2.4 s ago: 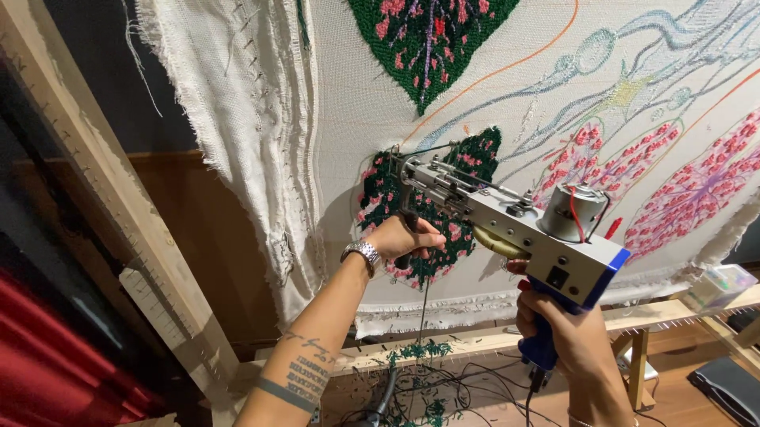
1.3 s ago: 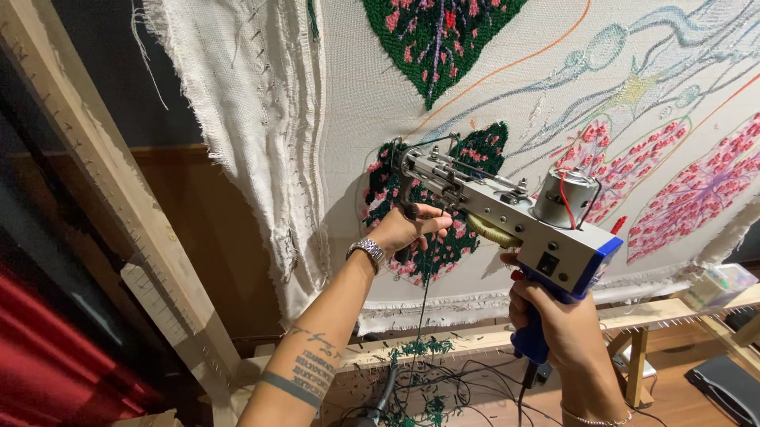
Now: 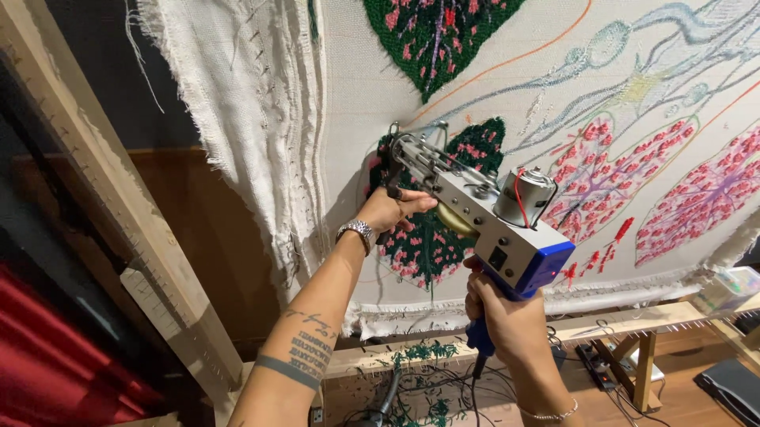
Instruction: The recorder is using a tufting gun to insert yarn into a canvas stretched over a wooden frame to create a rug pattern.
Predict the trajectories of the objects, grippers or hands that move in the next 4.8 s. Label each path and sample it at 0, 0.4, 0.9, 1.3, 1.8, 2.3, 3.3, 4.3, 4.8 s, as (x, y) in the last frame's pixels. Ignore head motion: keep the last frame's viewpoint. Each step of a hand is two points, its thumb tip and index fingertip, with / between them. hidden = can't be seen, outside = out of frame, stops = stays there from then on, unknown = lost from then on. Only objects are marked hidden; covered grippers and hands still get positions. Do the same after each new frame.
silver and blue tufting gun: (489, 225) (523, 232) (548, 238) (535, 237) (517, 223) (495, 219) (544, 233) (518, 224) (524, 231)
left hand: (433, 202)/(431, 199) (448, 221)/(455, 213) (457, 237)/(457, 237) (450, 241)/(449, 243) (448, 224)/(448, 227) (442, 210)/(441, 214) (458, 223)/(464, 224) (454, 225)/(453, 227) (460, 229)/(460, 228)
right hand: (474, 277)/(471, 268) (518, 292)/(512, 273) (548, 302)/(532, 275) (539, 297)/(526, 274) (515, 278)/(502, 259) (488, 274)/(480, 264) (547, 299)/(537, 283) (515, 287)/(503, 264) (519, 291)/(507, 269)

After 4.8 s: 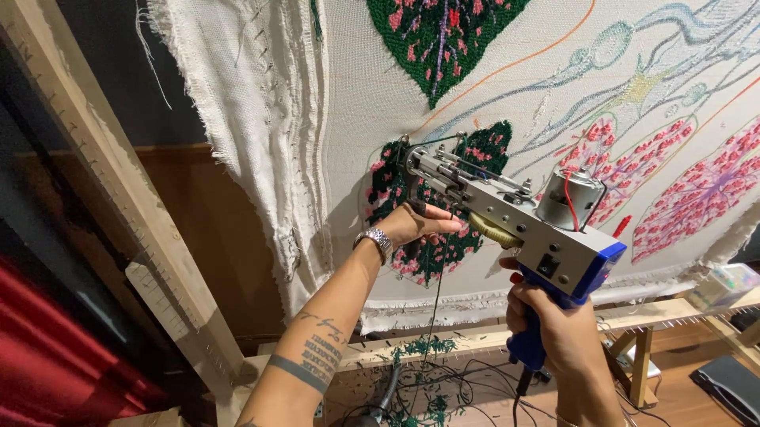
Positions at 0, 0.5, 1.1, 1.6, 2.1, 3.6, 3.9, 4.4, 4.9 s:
silver and blue tufting gun: (522, 228) (493, 221) (487, 224) (504, 221) (555, 242) (583, 273) (581, 273) stops
left hand: (459, 226)/(459, 226) (442, 207)/(443, 209) (433, 210)/(433, 208) (444, 207)/(442, 205) (468, 226)/(472, 229) (389, 141)/(384, 142) (384, 139)/(379, 140) (393, 142)/(387, 143) (393, 166)/(389, 151)
right hand: (518, 287)/(507, 266) (485, 276)/(478, 262) (474, 279)/(472, 269) (490, 279)/(485, 261) (555, 308)/(535, 278) (575, 344)/(550, 311) (574, 343)/(549, 313) (577, 349)/(551, 315) (572, 351)/(547, 317)

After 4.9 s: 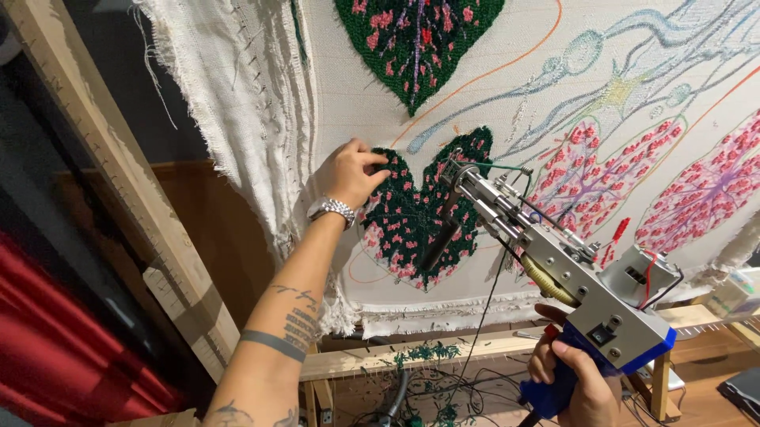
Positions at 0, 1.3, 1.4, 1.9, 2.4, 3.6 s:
silver and blue tufting gun: (566, 275) (556, 284) (553, 283) (554, 262) (570, 271) (585, 237)
left hand: (389, 174)/(385, 161) (403, 167)/(388, 161) (396, 161)/(387, 160) (375, 157)/(363, 174) (395, 206)/(395, 158) (378, 228)/(381, 202)
right hand: (559, 345)/(538, 315) (549, 346)/(529, 319) (547, 347)/(528, 319) (552, 331)/(533, 331) (568, 345)/(540, 324) (610, 315)/(573, 273)

